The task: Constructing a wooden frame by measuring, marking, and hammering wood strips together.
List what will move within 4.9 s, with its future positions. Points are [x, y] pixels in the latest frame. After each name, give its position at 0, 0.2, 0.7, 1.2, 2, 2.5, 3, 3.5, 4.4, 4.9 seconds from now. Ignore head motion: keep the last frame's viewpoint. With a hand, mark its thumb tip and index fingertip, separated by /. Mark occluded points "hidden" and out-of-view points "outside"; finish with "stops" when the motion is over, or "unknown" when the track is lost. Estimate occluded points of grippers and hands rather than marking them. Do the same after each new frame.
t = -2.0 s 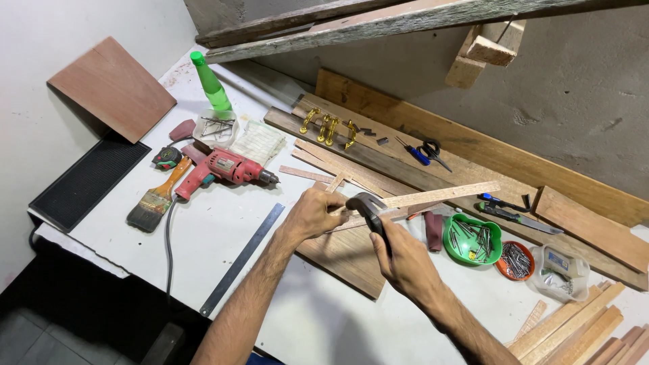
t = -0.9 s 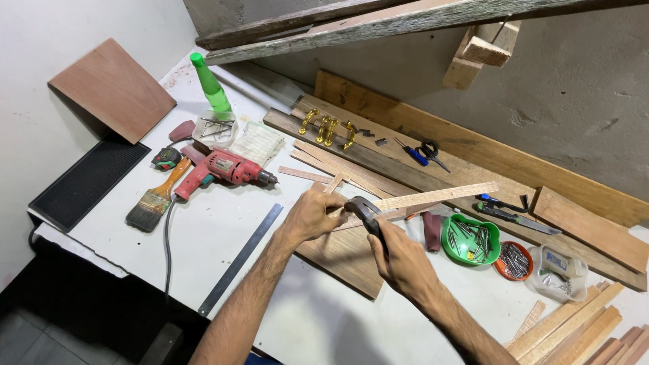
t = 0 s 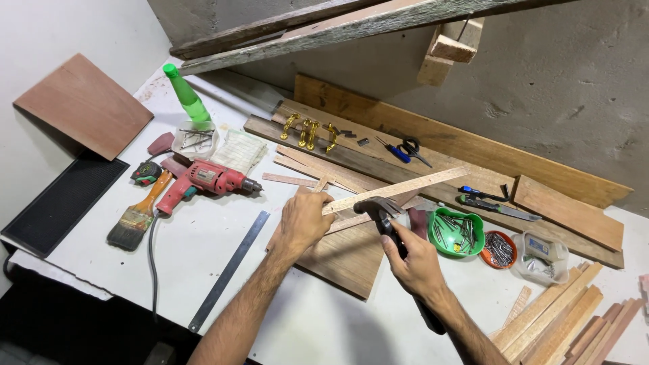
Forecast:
claw hammer: [400, 248] [401, 253] [393, 254] [398, 268] [405, 274] [410, 278] stops
wooden strip frame: [370, 206] [370, 204] [368, 200] [368, 195] [360, 195] [340, 214] [336, 218] [335, 214] [341, 207] [343, 207]
left hand: [333, 216]/[331, 203] [325, 209]/[325, 195] [323, 204]/[324, 191] [327, 194]/[320, 183] [316, 185]/[310, 177] [280, 198]/[276, 199] [289, 220]/[285, 218] [326, 252]/[333, 240] [346, 253]/[350, 247] [348, 253]/[351, 249]
right hand: [385, 239]/[390, 222] [385, 243]/[389, 227] [376, 248]/[380, 236] [382, 259]/[392, 247] [389, 210]/[401, 199] [384, 202]/[388, 203] [382, 204]/[387, 205] [375, 204]/[381, 191] [366, 246]/[363, 233] [362, 254]/[364, 240]

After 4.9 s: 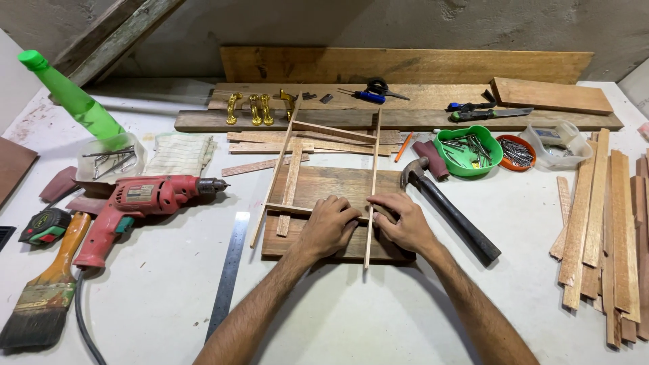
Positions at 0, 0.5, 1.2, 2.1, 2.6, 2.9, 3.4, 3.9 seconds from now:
wooden strip frame: [327, 172] [329, 182] [319, 185] [325, 182] [331, 182] stops
steel ruler: [228, 276] [228, 276] [228, 276] [228, 276] [217, 335] [223, 326] stops
left hand: [357, 224]/[359, 217] [276, 235]/[266, 223] [228, 275]/[222, 269] [242, 251]/[231, 239] [247, 277]/[232, 279] [245, 275]/[226, 262] [249, 275]/[240, 271] [240, 280]/[220, 269]
right hand: [375, 217]/[370, 199] [304, 227]/[299, 219] [253, 252]/[245, 242] [275, 238]/[266, 228] [246, 255]/[241, 246] [250, 251]/[231, 244] [246, 255]/[233, 250] [248, 252]/[237, 249]

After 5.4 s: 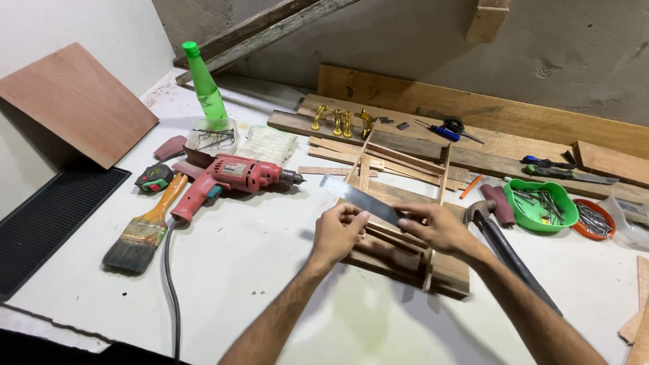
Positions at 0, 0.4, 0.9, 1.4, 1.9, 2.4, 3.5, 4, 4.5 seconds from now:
steel ruler: [401, 218] [421, 228] [417, 228] [416, 228] [419, 227] stops
left hand: [366, 215]/[363, 216] [328, 210]/[330, 203] [331, 205]/[332, 202] [336, 204]/[334, 201] [337, 202]/[333, 203] [338, 202]/[335, 203] stops
right hand: [401, 226]/[392, 210] [411, 234]/[406, 215] [401, 237]/[397, 219] [401, 234]/[398, 218] [404, 235]/[400, 221] [404, 235]/[400, 220] [435, 244]/[436, 228] [445, 247]/[440, 228] [443, 251]/[435, 238]

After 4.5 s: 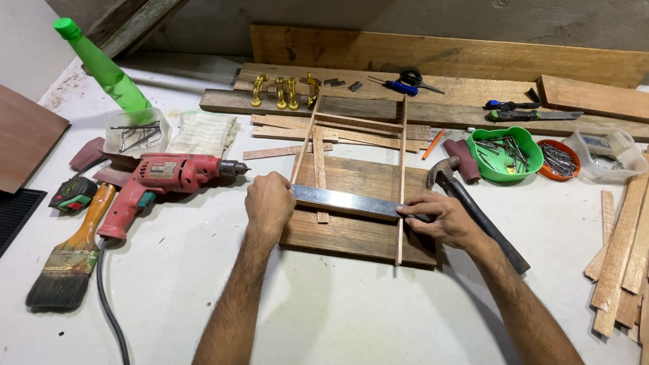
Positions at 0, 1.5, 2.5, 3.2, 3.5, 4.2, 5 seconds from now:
steel ruler: [383, 208] [380, 210] [373, 208] [362, 211] [360, 216] [360, 220] [358, 205]
orange pencil: [433, 144] [433, 144] [433, 144] [433, 144] [433, 144] [422, 150] [433, 219]
left hand: [286, 193]/[288, 188] [284, 205]/[286, 196] [383, 212]/[385, 207] [381, 211]/[395, 206] [381, 215]/[396, 207] [378, 224]/[401, 164] [378, 211]/[389, 193]
right hand: [409, 223]/[400, 211] [407, 223]/[398, 215] [405, 222]/[396, 213] [418, 202]/[413, 195] [424, 168]/[421, 160] [418, 166]/[416, 160] [417, 213]/[412, 218]

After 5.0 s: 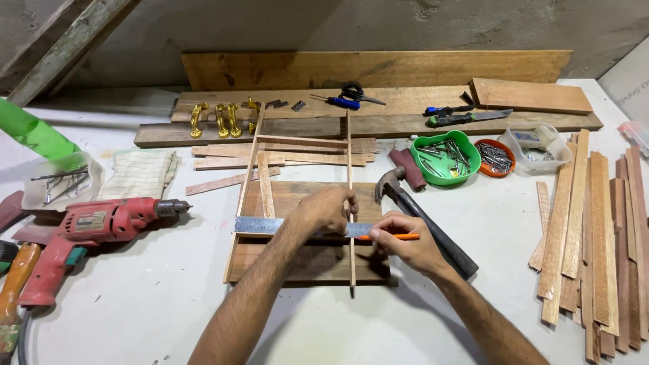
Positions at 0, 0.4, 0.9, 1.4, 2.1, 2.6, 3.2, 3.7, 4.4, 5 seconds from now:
wooden strip frame: [299, 186] [299, 186] [299, 186] [299, 186] [299, 186] [306, 199] [285, 191] [242, 117] [221, 78] [182, 63]
steel ruler: [319, 229] [316, 230] [315, 232] [316, 230] [335, 228] [373, 188] [326, 179] [315, 140] [325, 120] [304, 93]
orange pencil: [390, 237] [383, 243] [384, 241] [388, 239] [384, 239] [406, 231] [386, 191] [366, 141] [315, 24] outside
left hand: [339, 233]/[349, 212] [336, 231]/[349, 217] [334, 231]/[346, 220] [337, 228]/[348, 219] [341, 236]/[336, 224] [369, 262]/[345, 239] [315, 247]/[308, 229] [279, 203]/[276, 182] [212, 217]/[233, 202] [212, 182]/[219, 189]
right hand: [377, 231]/[372, 236] [368, 245]/[367, 242] [372, 244]/[370, 241] [376, 239]/[374, 239] [361, 237]/[361, 222] [378, 225]/[389, 215] [357, 197]/[351, 177] [344, 160]/[332, 157] [323, 110]/[350, 96] [302, 87]/[309, 82]

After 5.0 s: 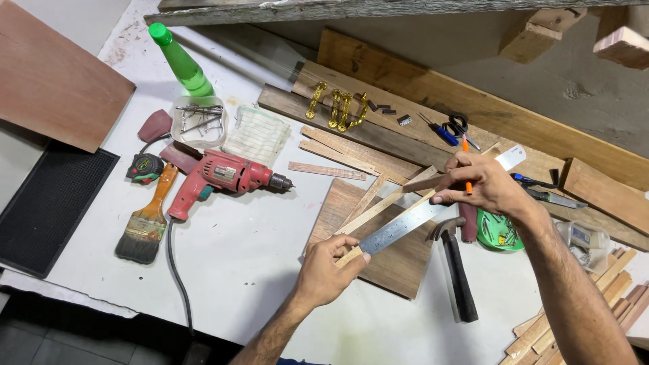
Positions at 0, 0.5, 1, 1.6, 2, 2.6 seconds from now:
wooden strip frame: [393, 211] [389, 212] [400, 212] [404, 209] [406, 208] [410, 213]
steel ruler: [438, 203] [437, 203] [443, 208] [445, 207] [448, 207] [461, 217]
orange pencil: [467, 167] [410, 216] [411, 220] [402, 220] [399, 223] [408, 234]
right hand: [440, 202]/[444, 192] [388, 253]/[375, 232] [406, 249]/[378, 229] [402, 248]/[382, 230] [401, 250]/[382, 232] [402, 262]/[392, 242]

